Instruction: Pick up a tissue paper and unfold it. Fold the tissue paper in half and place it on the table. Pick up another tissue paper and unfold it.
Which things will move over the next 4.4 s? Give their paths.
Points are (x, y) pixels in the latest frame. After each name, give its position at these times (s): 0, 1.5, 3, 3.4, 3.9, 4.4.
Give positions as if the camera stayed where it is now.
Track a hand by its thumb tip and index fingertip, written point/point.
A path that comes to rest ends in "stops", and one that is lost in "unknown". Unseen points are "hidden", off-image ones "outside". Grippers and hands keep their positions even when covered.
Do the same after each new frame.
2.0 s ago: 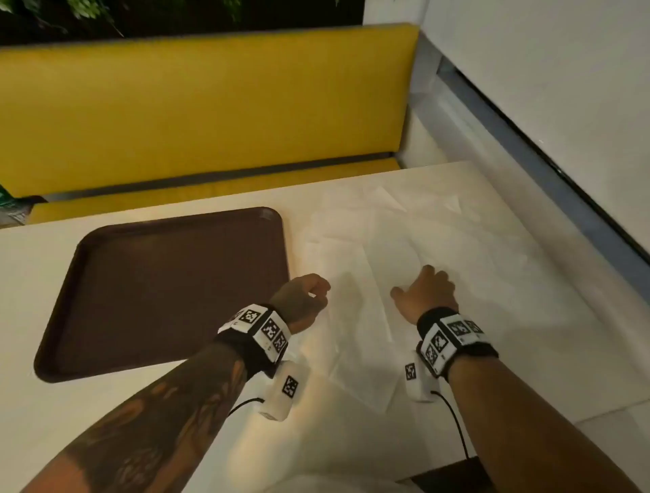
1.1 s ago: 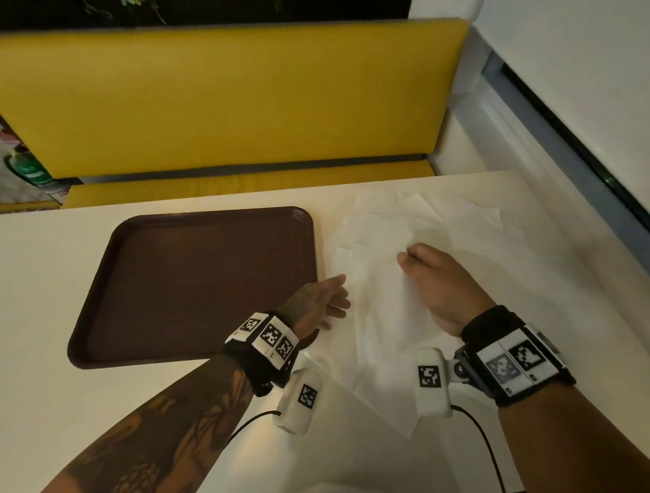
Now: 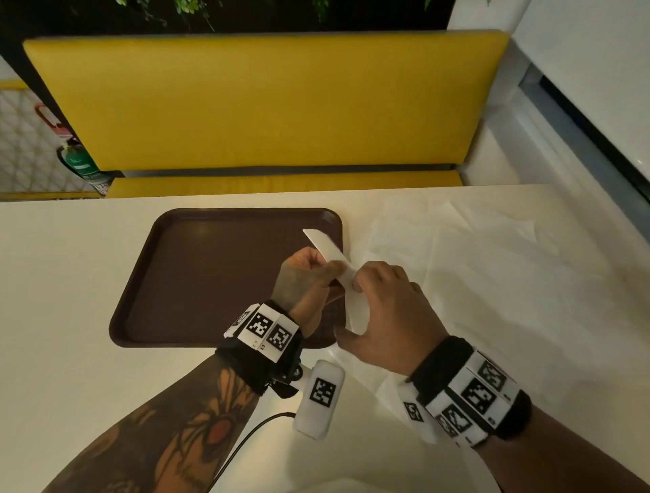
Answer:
white tissue paper: (351, 290) (266, 416) (312, 437) stops
white tissue paper: hidden hidden (368, 352) (386, 362) (395, 270) (384, 241)
left hand: (345, 267)/(334, 266) (240, 383)/(222, 399) (342, 355)/(336, 345) (370, 382)/(370, 344) (413, 326)/(394, 267) (381, 263)/(373, 242)
right hand: (333, 332)/(352, 289) (318, 362)/(320, 362) (381, 386)/(380, 366) (396, 347)/(406, 356) (416, 238)/(408, 253) (404, 239)/(388, 231)

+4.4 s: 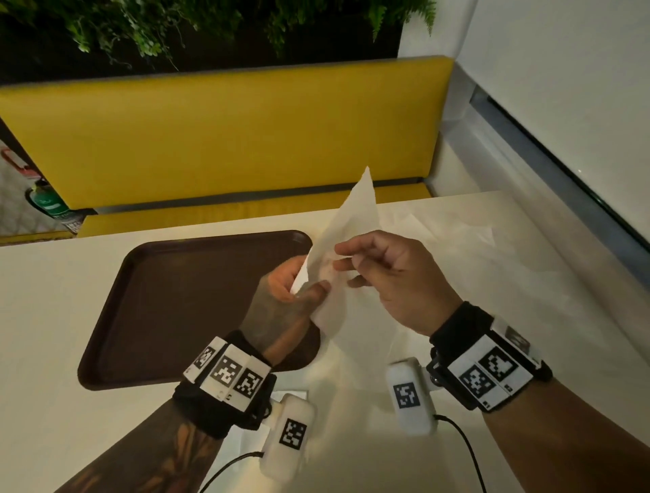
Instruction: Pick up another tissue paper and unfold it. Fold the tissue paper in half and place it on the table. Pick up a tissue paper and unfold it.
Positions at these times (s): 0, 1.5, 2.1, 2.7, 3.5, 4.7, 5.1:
white tissue paper: (340, 259) (340, 280) (334, 275) (299, 305) (220, 442) (248, 428) (248, 428)
white tissue paper: hidden hidden hidden hidden hidden (362, 335) (367, 298)
left hand: (335, 281)/(330, 262) (270, 251)/(274, 261) (280, 247)/(274, 225) (256, 279)/(254, 271) (206, 412)/(190, 388) (325, 342)/(325, 341) (383, 360)/(362, 305)
right hand: (358, 257)/(342, 250) (405, 254)/(397, 252) (392, 247)/(393, 251) (364, 271)/(364, 277) (287, 404)/(299, 394) (355, 361)/(353, 355) (375, 284)/(386, 294)

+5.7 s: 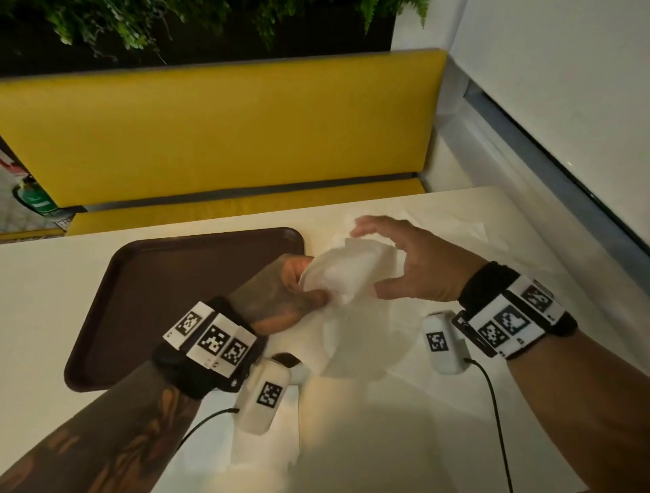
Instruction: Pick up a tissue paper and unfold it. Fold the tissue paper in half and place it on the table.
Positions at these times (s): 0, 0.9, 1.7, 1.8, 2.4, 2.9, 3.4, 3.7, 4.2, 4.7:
white tissue paper: (347, 300) (359, 248) (347, 249) (347, 246) (346, 242) (335, 274) (308, 301) (197, 418) (181, 465) (183, 457)
left hand: (339, 291)/(342, 288) (303, 255)/(305, 242) (282, 233)/(253, 188) (285, 230)/(265, 189) (296, 231)/(285, 230) (284, 223)/(279, 224) (265, 277)/(264, 266) (191, 375)/(185, 363) (197, 408)/(176, 385) (213, 425)/(210, 397)
right hand: (367, 292)/(351, 230) (411, 231)/(398, 215) (423, 221)/(442, 173) (420, 223)/(427, 180) (382, 238)/(390, 207) (370, 244)/(382, 254) (380, 256)/(380, 264) (302, 359)/(305, 360) (280, 402)/(293, 386) (262, 429)/(272, 396)

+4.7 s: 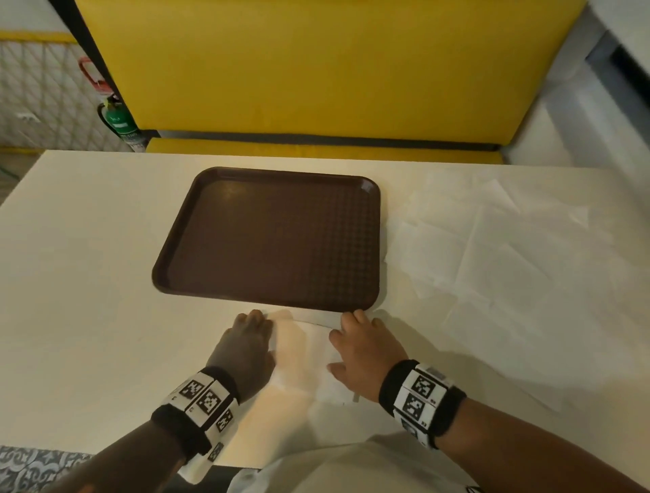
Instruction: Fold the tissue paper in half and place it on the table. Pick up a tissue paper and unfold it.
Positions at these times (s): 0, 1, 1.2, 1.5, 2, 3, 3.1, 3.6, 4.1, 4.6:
white tissue paper: (303, 356) (416, 329) stops
white tissue paper: (432, 254) (432, 254) (432, 254) (437, 254) (427, 182) (456, 193) (463, 192) (476, 213) (455, 221) (334, 334)
left hand: (279, 347)/(276, 323) (397, 287)/(393, 288) (399, 289)/(395, 292) (403, 294)/(396, 295) (439, 207)/(451, 223) (391, 181)/(383, 171) (377, 186)/(381, 172) (362, 186)/(381, 178) (363, 200)/(352, 171) (266, 304)/(263, 291)
right hand: (326, 360)/(336, 334) (463, 271)/(453, 265) (452, 283)/(450, 268) (465, 263)/(460, 268) (420, 227)/(417, 223) (510, 200)/(500, 175) (514, 190)/(503, 174) (546, 172)/(523, 200) (492, 204)/(490, 211) (383, 315)/(387, 317)

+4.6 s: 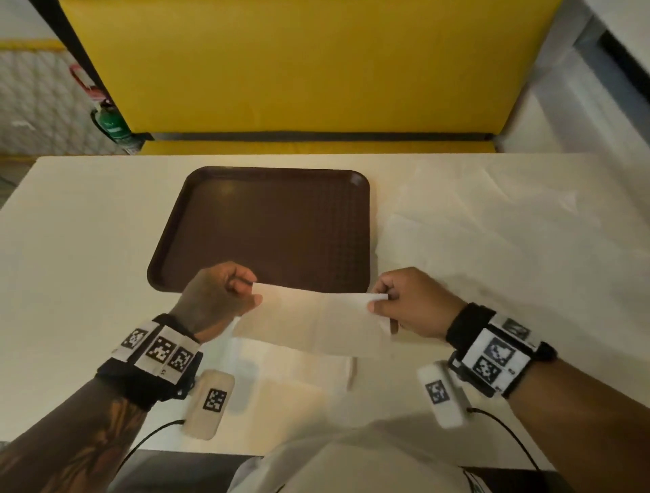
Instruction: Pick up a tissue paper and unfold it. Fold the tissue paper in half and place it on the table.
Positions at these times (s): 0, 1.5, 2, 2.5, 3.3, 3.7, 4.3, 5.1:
white tissue paper: (315, 320) (377, 325) stops
white tissue paper: hidden (449, 275) (466, 229) (424, 212) (438, 205) (450, 192) (447, 186) (426, 220)
left hand: (257, 298)/(254, 285) (379, 286)/(376, 284) (487, 298)/(456, 248) (400, 206)/(421, 188) (359, 201)/(371, 202) (357, 183)/(367, 189) (347, 180)/(369, 168) (345, 199)/(341, 181)
right hand: (371, 304)/(375, 306) (444, 306)/(442, 307) (493, 224)/(498, 241) (526, 159)/(515, 179) (495, 191)/(467, 184) (511, 189)/(479, 176) (509, 186)/(501, 160) (476, 202)/(475, 210)

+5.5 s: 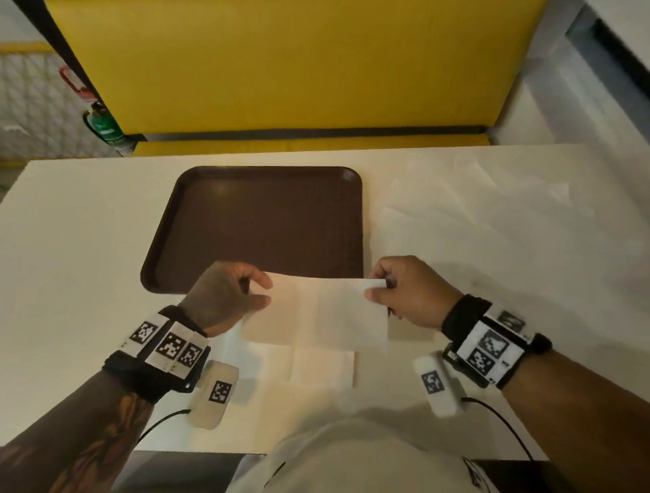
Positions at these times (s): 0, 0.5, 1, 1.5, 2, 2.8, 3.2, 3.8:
white tissue paper: (315, 311) (289, 352) (286, 352) (325, 338) stops
white tissue paper: hidden hidden hidden (415, 250) (416, 239) (451, 216) (429, 214) (420, 222)
left hand: (269, 298)/(270, 288) (255, 341)/(256, 324) (276, 342)/(278, 318) (342, 271)/(339, 275) (382, 274)/(378, 278) (412, 188)/(403, 189) (430, 207)/(439, 203) (400, 229)/(408, 210)
right hand: (367, 290)/(372, 289) (338, 338)/(351, 326) (316, 359)/(322, 330) (411, 258)/(424, 244) (432, 235)/(431, 231) (525, 144)/(525, 168) (467, 144)/(463, 166) (488, 133)/(480, 155)

